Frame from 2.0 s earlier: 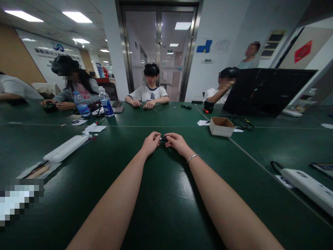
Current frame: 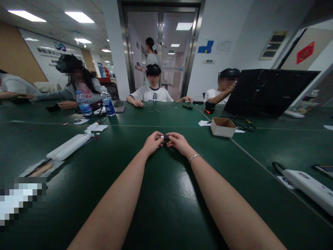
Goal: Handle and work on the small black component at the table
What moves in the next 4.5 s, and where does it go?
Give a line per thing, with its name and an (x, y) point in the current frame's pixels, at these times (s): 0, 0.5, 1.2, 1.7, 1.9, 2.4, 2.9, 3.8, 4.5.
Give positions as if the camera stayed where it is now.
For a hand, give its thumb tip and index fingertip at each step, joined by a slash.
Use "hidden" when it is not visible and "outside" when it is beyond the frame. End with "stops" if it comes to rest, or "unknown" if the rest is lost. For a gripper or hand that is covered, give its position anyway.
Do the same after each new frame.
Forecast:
left hand: (163, 138)/(163, 137) (164, 137)/(163, 138) (162, 136)/(163, 136) (162, 137)/(162, 137) (162, 136)/(162, 137) (162, 136)/(162, 138) (161, 133)/(160, 142) stops
right hand: (167, 138)/(166, 135) (166, 140)/(167, 134) (166, 138)/(166, 134) (165, 140)/(165, 134) (165, 138)/(164, 136) (164, 142)/(164, 136) stops

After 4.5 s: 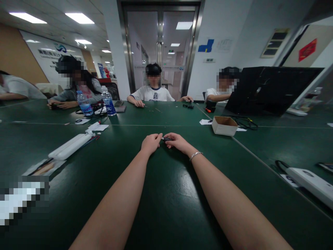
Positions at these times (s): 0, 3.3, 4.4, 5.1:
small black component: (166, 139) (158, 140) (160, 142) (161, 136)
left hand: (162, 134)/(161, 143) (163, 140)/(160, 141) (165, 142)/(164, 143) (160, 133)/(160, 136)

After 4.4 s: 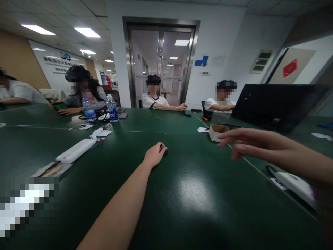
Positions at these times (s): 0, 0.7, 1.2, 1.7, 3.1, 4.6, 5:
small black component: (161, 147) (162, 142) stops
left hand: (166, 148)/(165, 149) (162, 140)/(161, 142) (161, 140)/(161, 139) (161, 141)/(161, 140) (161, 138)/(161, 144) (160, 140)/(161, 136) (161, 141)/(161, 137)
right hand: (236, 148)/(224, 140) (163, 144)/(163, 139) (166, 141)/(166, 137) (166, 142)/(167, 137) (166, 142)/(167, 138) (165, 139)/(166, 139) (165, 140)/(166, 140)

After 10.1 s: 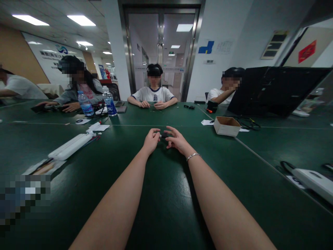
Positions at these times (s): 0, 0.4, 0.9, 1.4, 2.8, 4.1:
right hand: (164, 136)/(166, 127) (165, 136)/(167, 131) (164, 137)/(166, 128) (166, 136)/(166, 131) (165, 135)/(165, 133) (162, 142)/(163, 137)

